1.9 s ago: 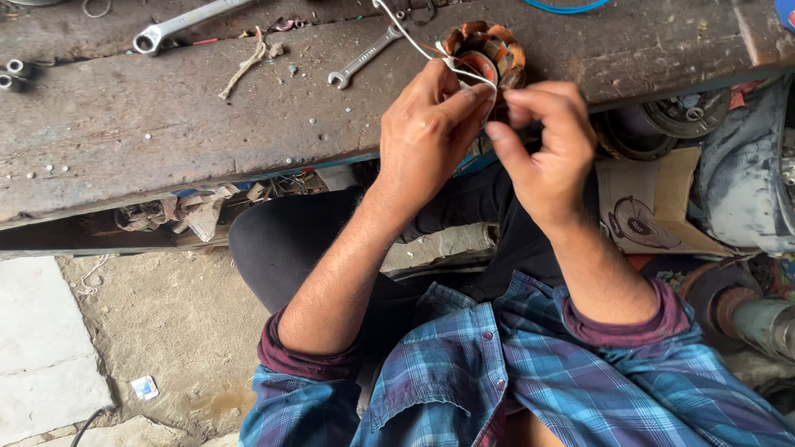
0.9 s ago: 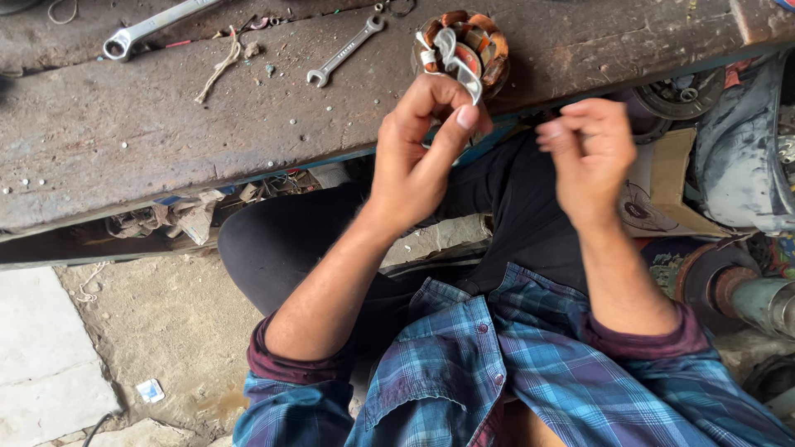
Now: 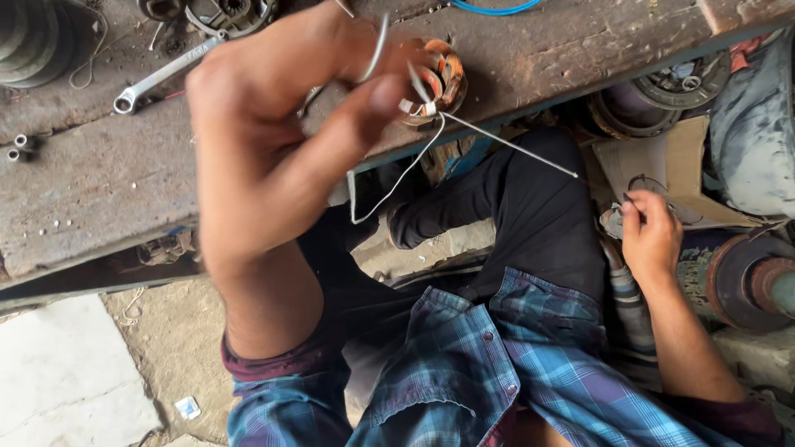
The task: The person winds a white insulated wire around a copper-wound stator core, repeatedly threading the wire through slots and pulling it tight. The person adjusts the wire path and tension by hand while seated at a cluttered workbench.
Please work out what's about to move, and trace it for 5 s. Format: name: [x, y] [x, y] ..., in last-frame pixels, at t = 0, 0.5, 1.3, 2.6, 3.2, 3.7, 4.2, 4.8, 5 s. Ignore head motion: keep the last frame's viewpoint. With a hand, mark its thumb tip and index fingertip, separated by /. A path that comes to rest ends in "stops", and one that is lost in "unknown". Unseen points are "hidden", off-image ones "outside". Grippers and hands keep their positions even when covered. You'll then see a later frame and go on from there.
white binding cord: [442, 118] [449, 121] [487, 130] [478, 134] [531, 150] [527, 166] [527, 165] [537, 173] [542, 177]
left hand: [380, 92]/[377, 90] outside [339, 28]/[340, 21] [432, 59]/[439, 78] [487, 71]/outside [513, 114]/[543, 28] [476, 45]/[483, 3] [442, 82]/[466, 67] [453, 92]/[462, 88]
right hand: [627, 203]/[633, 197] [615, 226]/[621, 204] [571, 171]/[573, 199] [547, 190]/[543, 205] [700, 241]/[704, 248] [520, 205]/[519, 162] [592, 227]/[583, 243] [632, 258]/[617, 265] [636, 266]/[621, 272]

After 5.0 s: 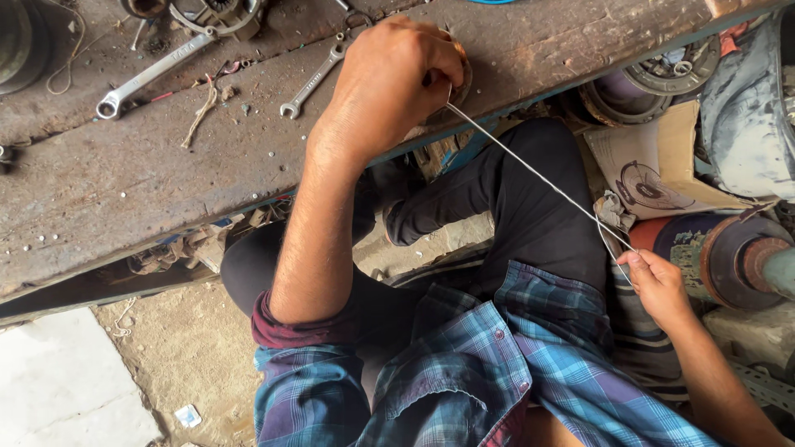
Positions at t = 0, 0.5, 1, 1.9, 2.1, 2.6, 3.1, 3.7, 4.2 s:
white binding cord: [534, 171] [543, 179] [548, 180] [534, 202] [534, 204] [536, 184] [535, 193] [565, 162] [480, 177]
left hand: [443, 88]/[451, 83] [434, 90]/[441, 81] [442, 103]/[430, 95] [424, 107]/[421, 90] [434, 116]/[429, 83] [432, 123]/[426, 1] [440, 127]/[431, 49] [501, 131]/[500, 147] unknown
right hand: [632, 256]/[617, 263] [643, 264]/[634, 268] [649, 261]/[639, 264] [640, 273]/[655, 294] [636, 265]/[650, 288] [658, 235]/[662, 260] [625, 239]/[610, 235] [601, 193]/[590, 203] [611, 165]/[600, 172]

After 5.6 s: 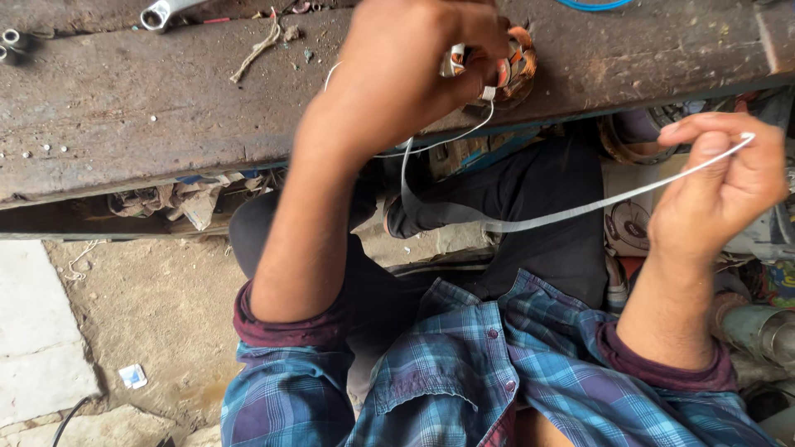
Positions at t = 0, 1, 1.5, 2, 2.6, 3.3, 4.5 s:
white binding cord: [509, 226] [448, 141] [449, 160] [460, 140] [448, 164] [445, 154] [434, 164]
left hand: [495, 77]/[511, 58] [489, 100]/[487, 73] [481, 103]/[481, 87] [493, 95]/[491, 70] [484, 100]/[482, 72] [488, 102]/[484, 84] [519, 20]/[492, 43]
right hand: [711, 126]/[694, 125] [504, 95]/[509, 79] [499, 98]/[509, 83] [505, 95]/[510, 82] [504, 98]/[511, 80] [494, 100]/[508, 79] [539, 116]/[534, 95]

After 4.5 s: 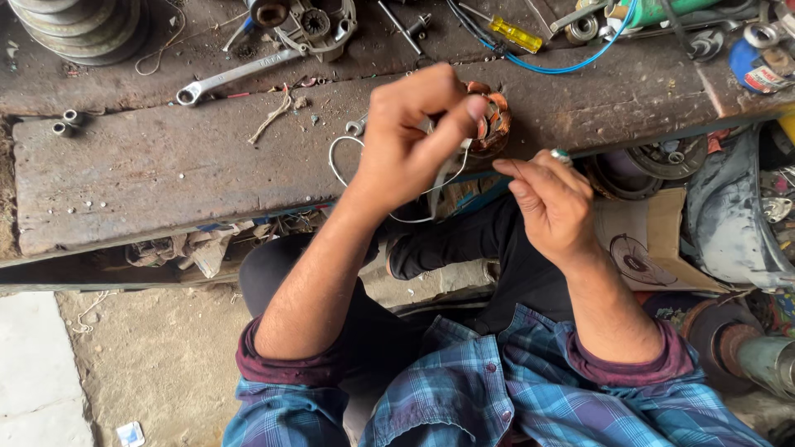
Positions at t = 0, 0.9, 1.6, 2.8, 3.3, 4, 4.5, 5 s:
white binding cord: [416, 220] [388, 225] [444, 172] [439, 238] [486, 192] [474, 223] [474, 220] [448, 193]
left hand: [480, 103]/[460, 119] [499, 126]/[475, 148] [485, 92]/[465, 115] [461, 151]/[459, 109] [468, 151]/[474, 112] [461, 154]/[473, 129] [462, 155]/[473, 127] [468, 152]/[475, 122]
right hand: [510, 172]/[505, 155] [482, 111]/[474, 86] [497, 103]/[503, 96] [488, 113]/[492, 112] [479, 123]/[480, 123] [472, 161]/[492, 154] [471, 155]/[480, 153] [502, 222]/[506, 220]

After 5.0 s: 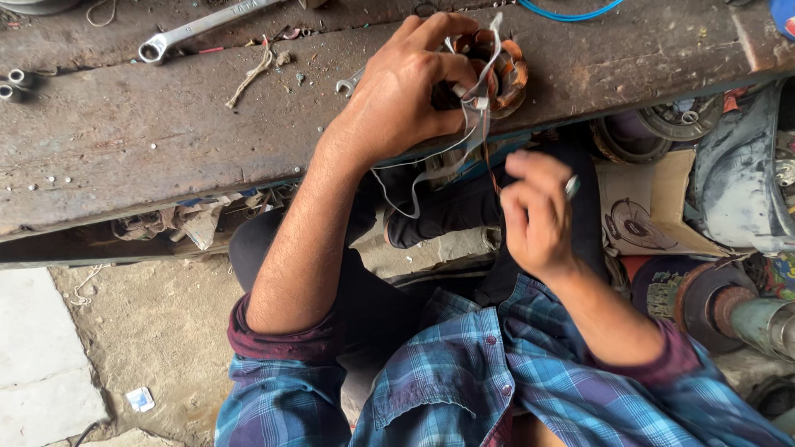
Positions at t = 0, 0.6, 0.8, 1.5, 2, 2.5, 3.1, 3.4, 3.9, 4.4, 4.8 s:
white binding cord: [447, 168] [499, 151] [493, 136] [533, 155] [556, 176] [533, 189] [545, 161] [556, 151] [569, 103] [584, 69] [621, 59]
left hand: [468, 122]/[476, 87] [479, 129]/[455, 120] [498, 152]/[466, 154] [507, 111]/[507, 95] [607, 138]/outside [622, 219]/[712, 80] [615, 303]/[722, 273] [628, 281]/[775, 256] [588, 180]/[702, 132] [573, 127]/[675, 91] [576, 128]/[669, 85]
right hand: [505, 197]/[509, 195] [558, 255]/[559, 250] [570, 251]/[570, 245] [603, 242]/[601, 238] [710, 266]/[716, 267] [543, 242]/[524, 223] [606, 191]/[588, 200] [606, 191]/[592, 193] [538, 201]/[550, 176] [486, 161]/[503, 134] [486, 149]/[503, 130]

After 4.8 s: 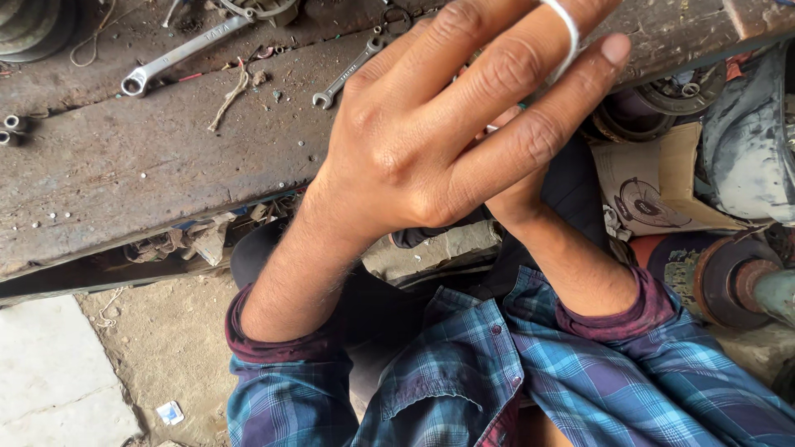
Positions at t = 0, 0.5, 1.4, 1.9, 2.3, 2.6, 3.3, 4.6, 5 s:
white binding cord: [569, 27] [576, 33] [514, 150] [567, 186] [527, 165] [500, 146] [494, 142] [501, 137] [503, 130]
left hand: [513, 104]/[586, 48] [520, 116]/[596, 49] [522, 65]/[532, 7] [480, 63]/[489, 44] [471, 82]/[492, 53] [476, 69]/[485, 47] [468, 60]/[487, 27] [466, 113]/[498, 40] [451, 102]/[481, 75]
right hand: [463, 136]/[476, 116] [486, 155]/[494, 156] [591, 189]/[593, 184] [713, 246]/[727, 248] [572, 159]/[589, 149] [454, 125]/[477, 106] [466, 118]/[484, 106] [508, 152]/[501, 151] [532, 152]/[523, 151]

